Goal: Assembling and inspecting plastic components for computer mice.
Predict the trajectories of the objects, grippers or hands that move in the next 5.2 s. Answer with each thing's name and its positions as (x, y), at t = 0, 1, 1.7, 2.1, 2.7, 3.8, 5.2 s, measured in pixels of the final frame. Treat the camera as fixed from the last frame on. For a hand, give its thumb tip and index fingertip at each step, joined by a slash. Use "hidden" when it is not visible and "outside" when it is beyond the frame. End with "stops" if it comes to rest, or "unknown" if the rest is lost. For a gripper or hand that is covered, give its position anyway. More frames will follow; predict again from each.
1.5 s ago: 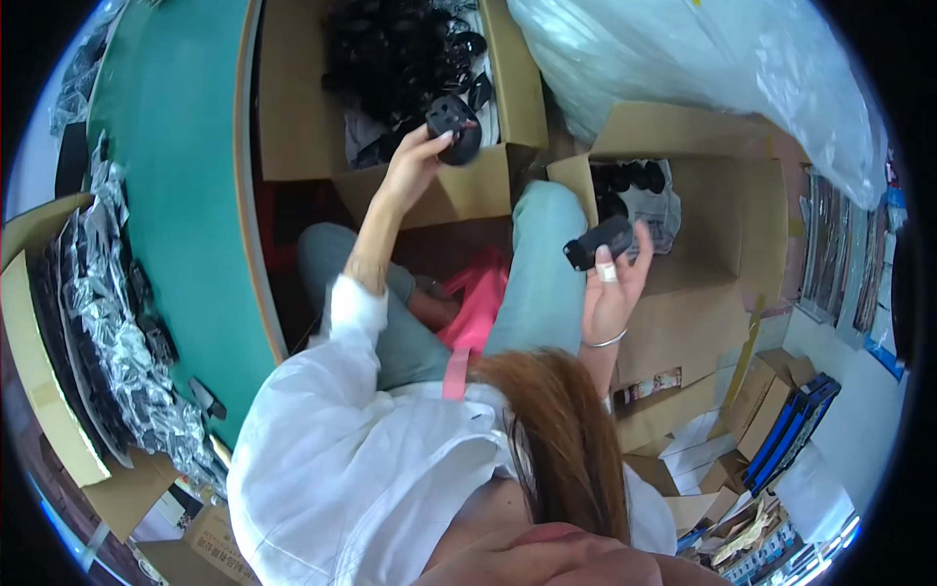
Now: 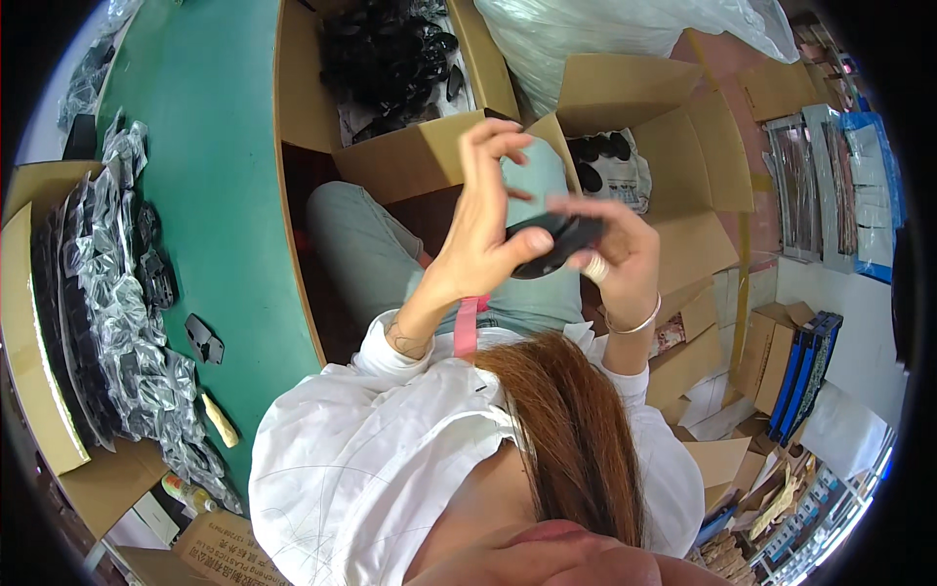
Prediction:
black mouse shell: (539, 246) (572, 212) (556, 202) (548, 190) (544, 184) (522, 173) (539, 202)
black mouse button cover: (575, 233) (562, 236) (547, 217) (539, 205) (541, 201) hidden hidden
left hand: (544, 207)/(548, 157) (554, 214)/(546, 178) (542, 193)/(548, 172) (531, 182)/(534, 164) (541, 184)/(537, 167) (517, 172)/(517, 162) (546, 195)/(543, 170)
right hand: (566, 257)/(567, 220) (565, 209)/(563, 199) (547, 191)/(552, 193) (539, 182)/(539, 183) (550, 181)/(546, 185) (528, 174)/(525, 179) (531, 198)/(531, 187)

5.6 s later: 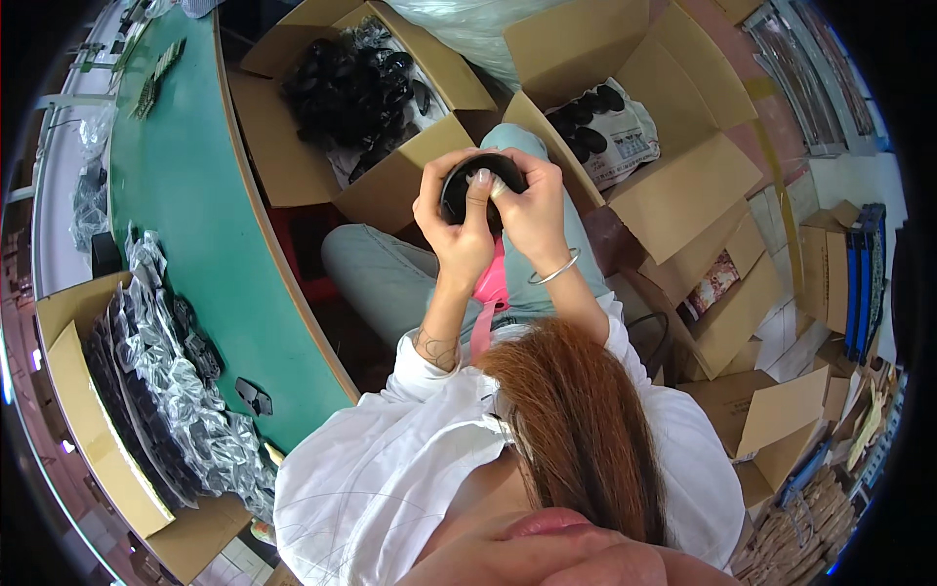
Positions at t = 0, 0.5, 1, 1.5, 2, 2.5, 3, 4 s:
black mouse shell: (482, 188) (478, 163) (540, 149) (586, 143) (608, 125) (608, 118) (613, 106) hidden
left hand: (487, 175)/(476, 155) (480, 164)/(470, 147) (537, 144)/(525, 128) (594, 158)/(603, 132) (557, 160)/(558, 146) (399, 98)/(385, 90) (400, 95)/(383, 99) (371, 141)/(366, 130)
right hand: (484, 184)/(483, 171) (493, 180)/(499, 171) (539, 160)/(541, 164) (583, 126)/(579, 136) (602, 127)/(614, 127) (594, 125)/(595, 120) (598, 127)/(592, 120) (212, 278)/(187, 282)

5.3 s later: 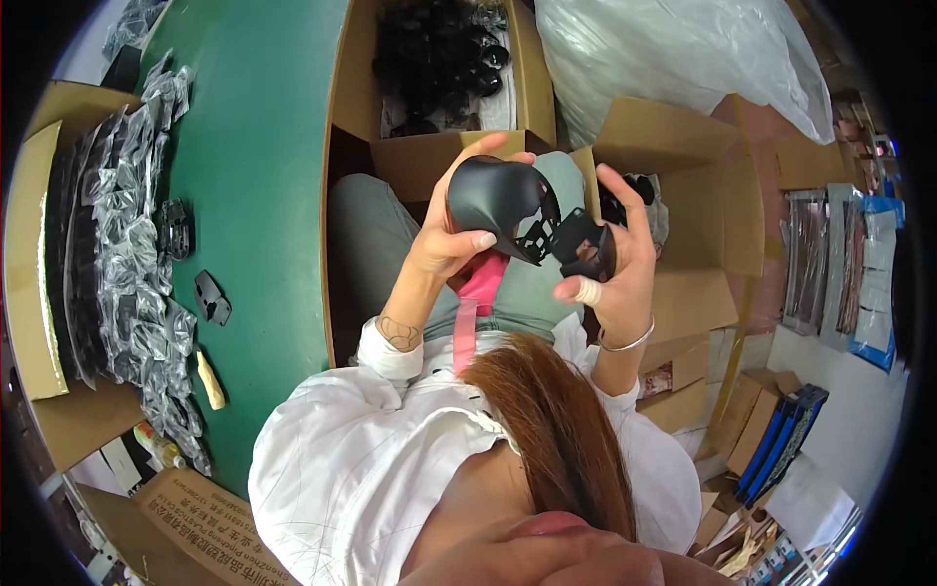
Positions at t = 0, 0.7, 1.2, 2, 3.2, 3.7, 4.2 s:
black mouse shell: (501, 205) (517, 231) (515, 230) (539, 225) (517, 203) (521, 202) (513, 184)
black mouse button cover: (581, 245) (577, 253) (556, 245) (536, 256) (518, 225) (524, 222) hidden
left hand: (486, 240)/(504, 152) (510, 289)/(517, 183) (520, 243)/(514, 161) (523, 224)/(525, 179) (514, 197)/(509, 175) (526, 194)/(521, 181) (513, 176)/(511, 170)
right hand: (547, 281)/(592, 209) (530, 270)/(565, 189) (524, 266)/(532, 202) (554, 229)/(536, 209) (526, 207)/(530, 200) (534, 199)/(538, 206) (519, 184)/(523, 193)

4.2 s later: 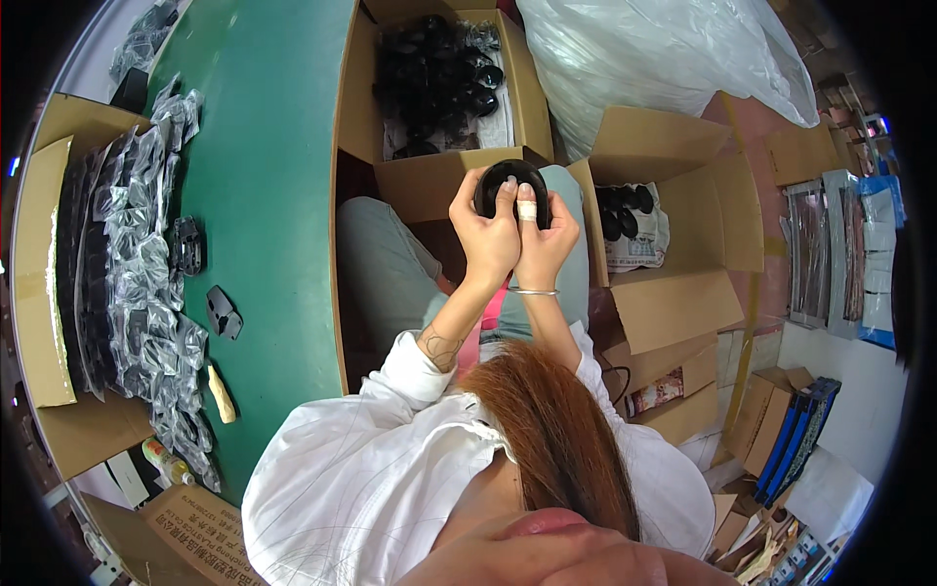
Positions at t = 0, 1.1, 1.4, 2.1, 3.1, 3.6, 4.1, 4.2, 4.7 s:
black mouse shell: (512, 193) (520, 225) (520, 224) (520, 218) (524, 235) (528, 235) (517, 220) (512, 216) (485, 217)
left hand: (512, 185)/(510, 179) (528, 220)/(528, 191) (527, 218)/(527, 191) (521, 210)/(519, 188) (530, 221)/(532, 193) (529, 220)/(534, 202) (522, 210)/(525, 197) (515, 209)/(517, 198) (486, 216)/(485, 211)
right hand: (518, 193)/(523, 202) (513, 220)/(524, 216) (514, 220)/(520, 212) (513, 216)/(512, 210) (519, 225)/(523, 201) (520, 226)/(514, 204) (514, 218)/(509, 207) (508, 216)/(506, 213) (484, 228)/(487, 237)

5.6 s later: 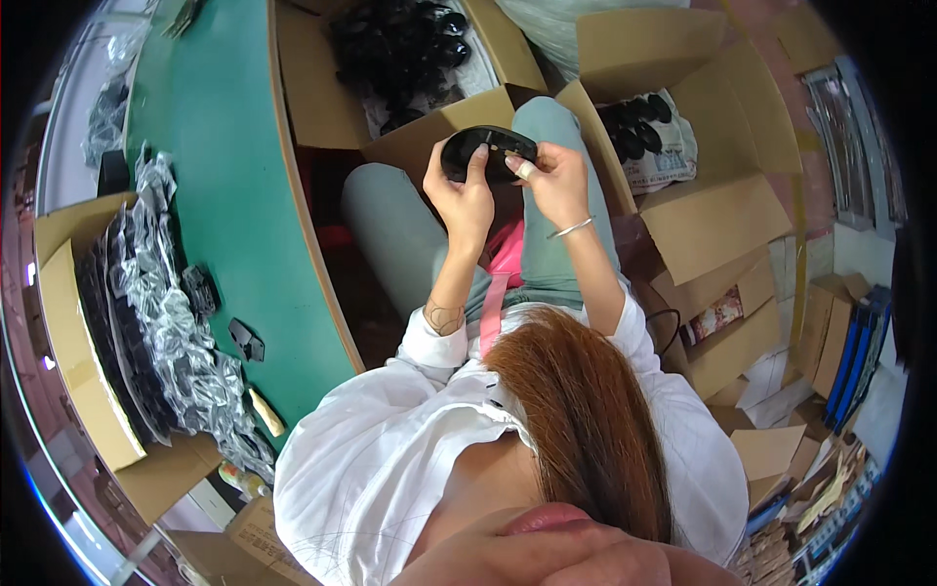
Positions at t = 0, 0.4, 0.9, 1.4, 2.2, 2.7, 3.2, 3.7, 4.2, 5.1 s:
black mouse shell: (488, 154) (538, 152) (616, 156) (661, 145) (669, 133) (672, 135) (672, 135) (672, 135) hidden hidden
pink plastic stool: (507, 255) (507, 255) (507, 255) (507, 255) (507, 255) (507, 255) (507, 255) (584, 279) (576, 269) (522, 252)
left hand: (484, 152)/(473, 139) (532, 155)/(529, 146) (612, 160)/(627, 139) (632, 130)/(631, 95) (590, 131)/(585, 123) (574, 121)/(572, 117) (509, 165)/(509, 159) (486, 182)/(486, 185) (501, 195)/(505, 201) (450, 133)/(462, 167)
right hand: (512, 166)/(517, 169) (565, 158)/(569, 150) (649, 176)/(638, 155) (655, 137)/(660, 147) (665, 121)/(661, 120) (657, 99)/(654, 91) (732, 181)/(716, 194) (667, 275)/(642, 294) (629, 277)/(618, 293) (463, 115)/(472, 142)

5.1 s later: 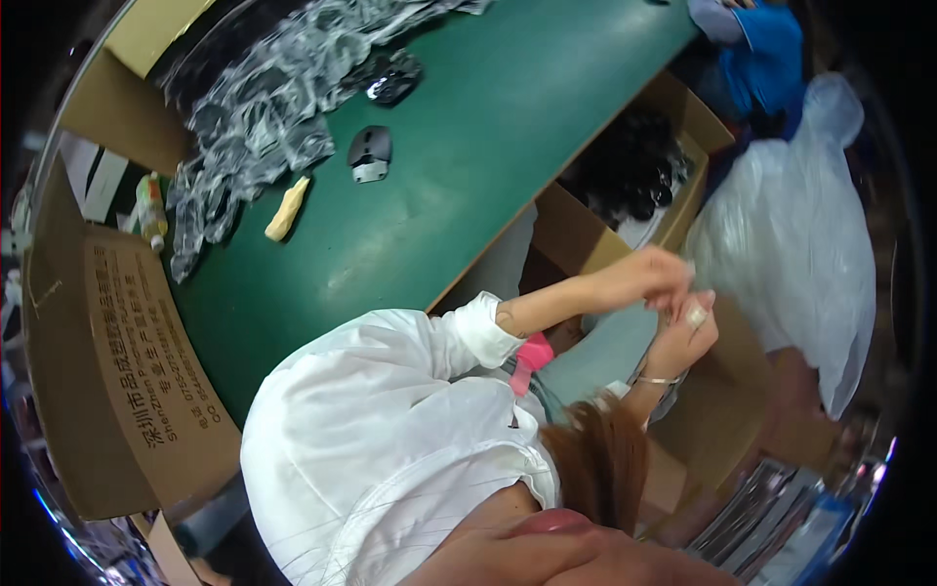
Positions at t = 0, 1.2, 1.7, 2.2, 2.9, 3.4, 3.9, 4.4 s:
black mouse shell: hidden hidden hidden (685, 308) (681, 354) (681, 368) (682, 355) (672, 353)
black mouse button cover: (392, 78) (444, 76) (701, 294) (743, 332) (702, 395) (705, 390) (692, 358) (679, 368)
left hand: (691, 297)/(669, 311) (611, 215)/(608, 212) (621, 201)/(619, 199) (676, 280)/(684, 288) (679, 310)/(684, 324) (674, 313)/(678, 330) (680, 333)/(693, 322) (674, 344)/(685, 323)
right hand: (697, 296)/(673, 302) (442, 107)/(456, 88) (682, 297)/(688, 286) (717, 332)/(748, 332) (700, 407)/(696, 388) (698, 389)/(723, 370) (647, 380)/(653, 366) (675, 377)/(687, 362)

